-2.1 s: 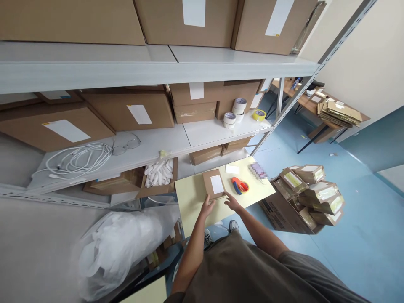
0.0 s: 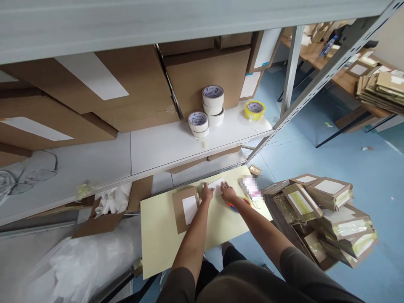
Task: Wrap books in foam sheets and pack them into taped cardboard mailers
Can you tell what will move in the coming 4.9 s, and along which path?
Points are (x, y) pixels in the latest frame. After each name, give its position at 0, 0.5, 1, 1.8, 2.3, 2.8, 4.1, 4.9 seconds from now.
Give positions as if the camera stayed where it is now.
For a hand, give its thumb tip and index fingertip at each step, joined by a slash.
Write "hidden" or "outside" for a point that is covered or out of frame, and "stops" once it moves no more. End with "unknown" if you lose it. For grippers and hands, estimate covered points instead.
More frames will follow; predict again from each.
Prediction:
white adhesive label: (215, 185) (219, 186) (219, 189) (223, 191) (220, 201) (215, 197) (190, 199) (207, 215)
white adhesive label: hidden hidden (225, 182) (238, 183) (236, 184) (245, 180) (219, 187) (219, 187)
left hand: (213, 188)/(209, 184) (212, 187)/(213, 187) (222, 190)/(217, 192) (222, 194)/(220, 187) (235, 200)/(230, 199) (225, 194)/(221, 195) (200, 213)/(197, 210) (211, 218)/(203, 209)
right hand: (224, 195)/(219, 186) (229, 189)/(226, 183) (226, 188)/(223, 180) (239, 193)/(240, 191) (244, 198)/(248, 196) (257, 192)/(260, 191) (217, 212)/(215, 209) (219, 224)/(219, 225)

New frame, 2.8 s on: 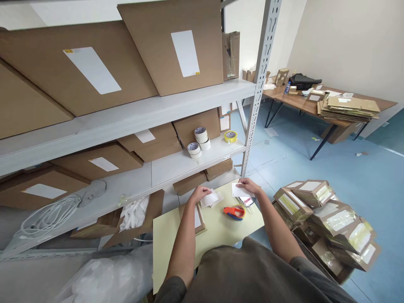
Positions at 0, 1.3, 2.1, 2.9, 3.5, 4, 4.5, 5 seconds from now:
white adhesive label: (210, 199) (192, 202) (203, 209) (194, 215) (123, 247) (110, 254) (171, 225) (187, 224)
white adhesive label: (240, 190) (217, 199) stops
left hand: (214, 191)/(213, 194) (198, 209)/(196, 209) (205, 207)/(200, 204) (194, 214)/(197, 213) (109, 253)/(121, 249) (98, 267)/(109, 262) (169, 242)/(163, 231) (185, 232)/(180, 230)
right hand: (235, 185)/(240, 187) (209, 203)/(208, 204) (208, 206)/(209, 210) (192, 216)/(197, 216) (157, 222)/(163, 218) (130, 226)/(137, 224) (165, 232)/(172, 235) (190, 229)/(191, 223)

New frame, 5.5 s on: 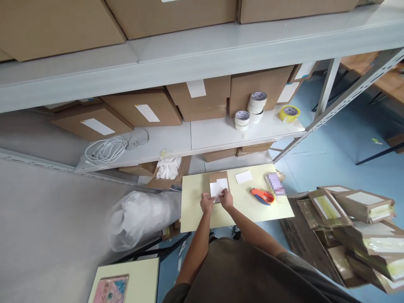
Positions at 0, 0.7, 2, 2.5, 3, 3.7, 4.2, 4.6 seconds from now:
small taped cardboard mailer: (219, 185) (219, 185) (201, 188) (209, 184) (279, 191) (357, 259) (343, 251) (341, 257)
white adhesive label: (217, 190) (217, 190) (205, 185) (211, 182) (277, 189) (352, 253) (342, 250) (341, 256)
left hand: (214, 197)/(209, 194) (214, 198)/(208, 195) (195, 193)/(194, 188) (207, 192)/(204, 183) (270, 199)/(268, 184) (373, 274)/(361, 266) (372, 269)/(357, 261) (360, 238)/(349, 229)
right hand: (221, 196)/(222, 194) (219, 196)/(223, 191) (213, 193)/(216, 192) (212, 191)/(213, 190) (283, 209)/(283, 201) (402, 286)/(389, 273) outside (401, 250)/(397, 241)

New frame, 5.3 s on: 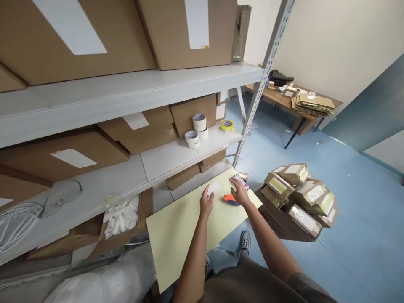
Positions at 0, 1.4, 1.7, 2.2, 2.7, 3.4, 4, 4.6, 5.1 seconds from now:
orange and blue tape dispenser: (230, 199) hidden (217, 186) (193, 199) (189, 181) (178, 160) (183, 160) stops
left hand: (212, 192)/(209, 186) (218, 207)/(216, 206) (199, 197)/(199, 192) (177, 198)/(181, 198) (163, 176)/(168, 179) (163, 199)/(158, 194) (153, 244)/(158, 237) outside outside

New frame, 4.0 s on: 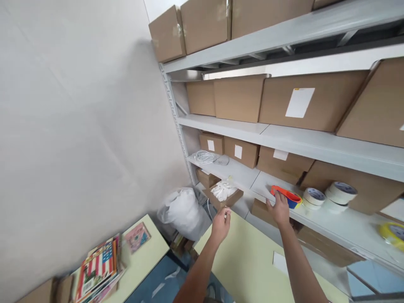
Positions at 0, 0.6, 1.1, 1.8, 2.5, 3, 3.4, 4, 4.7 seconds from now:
book with American flag cover: (98, 268) (98, 268) (98, 268) (95, 273) (93, 275) (111, 249) (158, 235) (248, 251) (269, 246)
left hand: (229, 212)/(232, 213) (187, 242)/(187, 228) (119, 263)/(120, 251) (78, 295)/(78, 287) (74, 292)/(75, 290) (90, 274)/(97, 260) (139, 254)/(147, 240) (232, 257)/(235, 242) (251, 242)/(252, 230)
right hand: (268, 199)/(273, 189) (220, 233)/(219, 226) (154, 244)/(154, 234) (107, 271)/(107, 259) unknown

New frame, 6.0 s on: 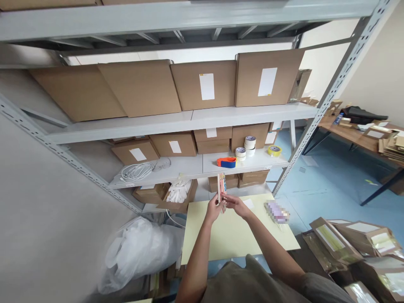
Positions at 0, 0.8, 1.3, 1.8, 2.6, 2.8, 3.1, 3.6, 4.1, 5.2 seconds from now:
orange and blue tape dispenser: (227, 162) (227, 162) (227, 162) (227, 162) (227, 162) (227, 162) (227, 162) (226, 163) (216, 186) (270, 228)
book with American flag cover: (222, 188) (221, 206) (223, 223) (212, 222) (199, 214) stops
left hand: (226, 202)/(224, 192) (216, 209)/(212, 203) (221, 227)/(218, 222) (208, 229)/(207, 223) (198, 210)/(198, 204) (209, 198)/(210, 191) (223, 187)/(222, 181) (212, 194)/(211, 188) (202, 207)/(203, 200) (231, 226)/(231, 219)
right hand: (225, 204)/(222, 195) (232, 207)/(233, 202) (234, 221)/(235, 218) (217, 222)/(218, 223) (216, 207)/(217, 202) (228, 196)/(227, 191) (235, 179)/(233, 172) (228, 167)/(225, 165) (220, 192)/(217, 190) (273, 234)/(271, 229)

